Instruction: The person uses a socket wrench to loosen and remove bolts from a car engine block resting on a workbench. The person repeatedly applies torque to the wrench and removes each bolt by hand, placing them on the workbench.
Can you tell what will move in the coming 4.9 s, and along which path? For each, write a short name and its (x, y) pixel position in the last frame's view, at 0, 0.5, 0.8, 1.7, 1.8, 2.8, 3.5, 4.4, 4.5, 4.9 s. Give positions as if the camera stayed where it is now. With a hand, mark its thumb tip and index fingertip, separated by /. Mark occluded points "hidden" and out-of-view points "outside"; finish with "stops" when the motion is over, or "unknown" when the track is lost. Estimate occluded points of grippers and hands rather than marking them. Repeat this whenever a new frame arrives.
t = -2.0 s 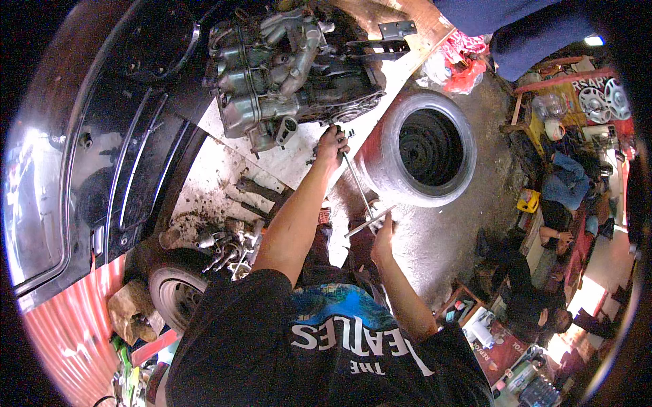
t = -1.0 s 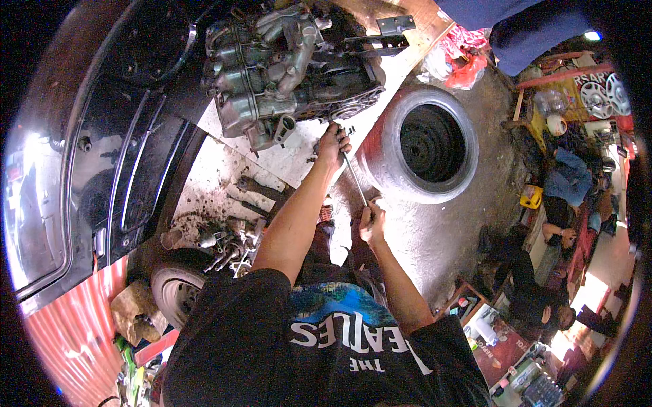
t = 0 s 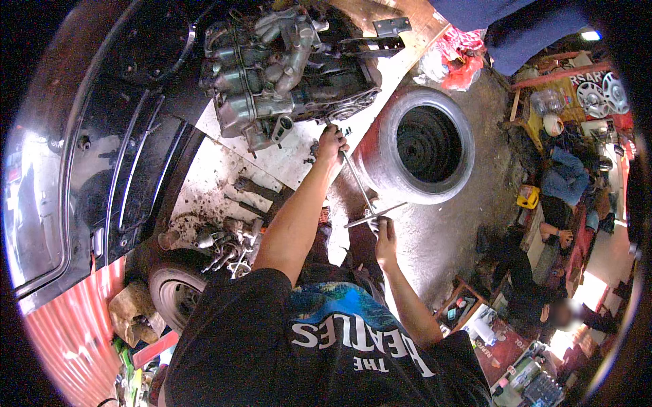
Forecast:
right hand: (382, 222)/(381, 216) (391, 205)/(371, 208) (383, 205)/(364, 212) (351, 211)/(362, 209) (355, 209)/(360, 209) (364, 205)/(366, 199) (361, 204)/(363, 198) (368, 200)/(361, 198) (369, 200)/(362, 198) (362, 202)/(359, 199)

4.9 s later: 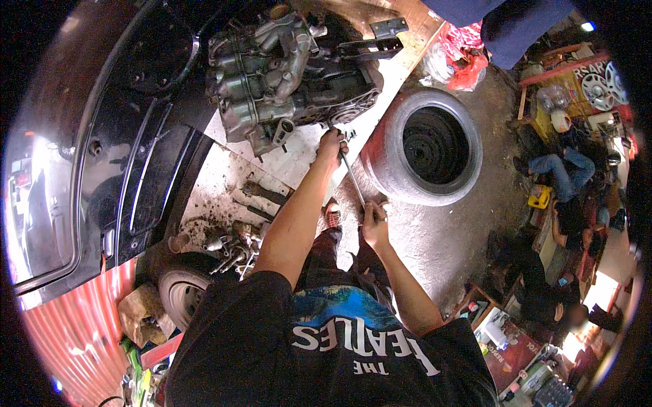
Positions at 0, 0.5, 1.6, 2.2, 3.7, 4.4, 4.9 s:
metal T-handle socket wrench: (352, 177) (357, 179) (371, 183) (382, 189) (378, 185) (362, 166) (360, 165)
left hand: (336, 128)/(339, 132) (337, 127)/(340, 133) (340, 135)/(347, 141) (344, 148)/(334, 145) (336, 112)/(327, 113) (334, 113)/(328, 108) (332, 113)/(326, 107)
right hand: (369, 205)/(366, 202) (377, 202)/(369, 201) (381, 217)/(379, 212) (393, 223)/(389, 230) (395, 224)/(391, 231) (381, 207)/(378, 209) (381, 209)/(381, 211)

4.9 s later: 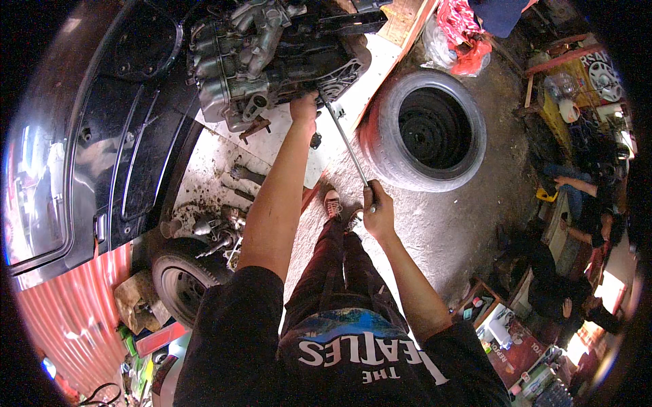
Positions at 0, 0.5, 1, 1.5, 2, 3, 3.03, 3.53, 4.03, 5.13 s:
metal T-handle socket wrench: (346, 143) (349, 144) (347, 145) (347, 142) (351, 159) (353, 161) (352, 159) (357, 155) (350, 149) (374, 168)
left hand: (318, 92)/(313, 87) (319, 92)/(314, 88) (319, 91)/(314, 85) (320, 91)/(315, 87) (335, 103)/(343, 104) (336, 110)/(338, 108) (336, 109)/(338, 108) (334, 106)/(339, 106) (317, 89)/(321, 88) (316, 115)/(319, 113)
right hand: (368, 190)/(369, 193) (372, 185)/(366, 187) (370, 190)/(365, 190) (368, 186)/(366, 193) (373, 184)/(366, 188) (359, 205)/(377, 188) (355, 199)/(368, 187) (371, 211)/(398, 185) (381, 181)/(366, 181) (403, 199)/(394, 202)

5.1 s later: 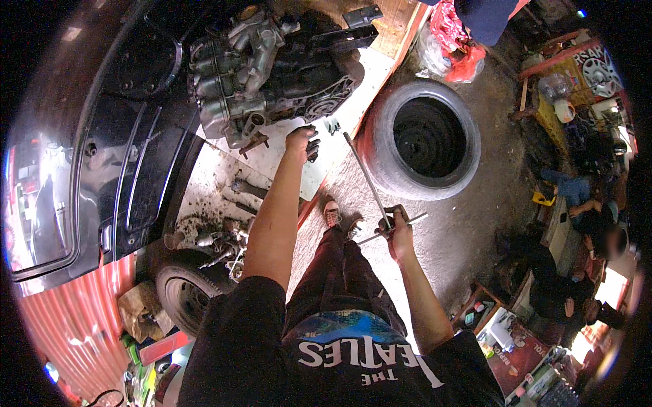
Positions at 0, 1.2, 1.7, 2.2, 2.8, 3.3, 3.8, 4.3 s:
metal T-handle socket wrench: (368, 180) (378, 194) (380, 193) (383, 195) (369, 197) (363, 177) (344, 163) (343, 163)
left hand: (311, 129)/(313, 127) (326, 139)/(318, 135) (328, 128)/(321, 130) (326, 125)/(321, 127) (317, 123)/(314, 124) stops
right hand: (397, 209)/(388, 212) (405, 220)/(397, 224) (407, 221)/(398, 224) (408, 220)/(399, 222) (396, 218)/(388, 221) (386, 209)/(380, 207) (367, 195)/(361, 191) (363, 198)/(359, 192)

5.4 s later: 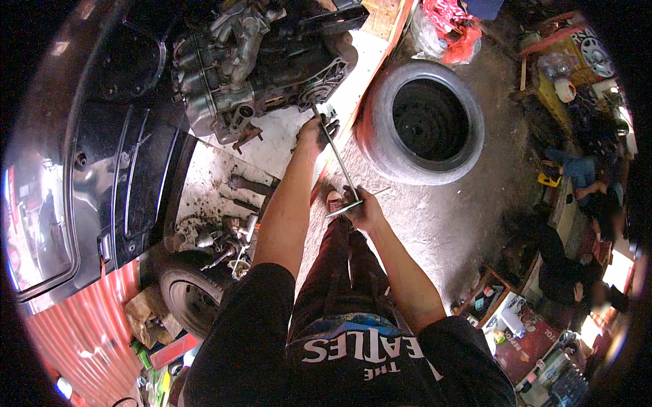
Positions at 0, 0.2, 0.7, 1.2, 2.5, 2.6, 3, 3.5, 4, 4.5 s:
metal T-handle socket wrench: (339, 160) (346, 162) (351, 157) (346, 160) (348, 160) (348, 160) (349, 156) (352, 157) (349, 158) (345, 159)
right hand: (358, 187)/(347, 188) (374, 202)/(394, 195) (375, 188)/(365, 199) (369, 212)/(381, 198) (372, 183)/(360, 195) (377, 184)/(363, 195) (367, 204)/(374, 189) (388, 194)/(389, 199) (372, 189)/(368, 196) (365, 207)/(382, 194)

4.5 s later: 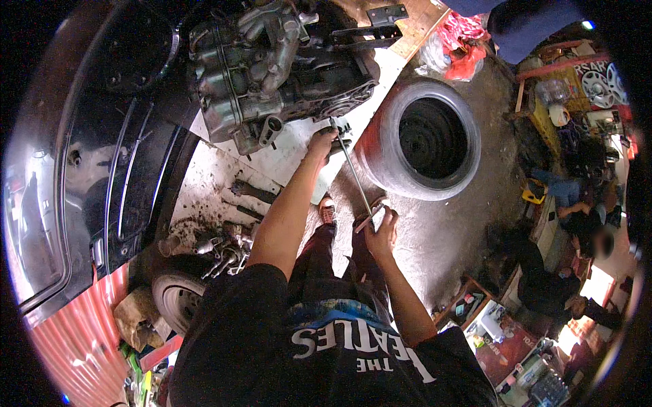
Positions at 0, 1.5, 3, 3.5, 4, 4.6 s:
right hand: (370, 221)/(387, 210) (377, 223)/(395, 214) (387, 195)/(373, 208) (370, 210)/(379, 201) (381, 206)/(357, 212) (372, 202)/(362, 212)

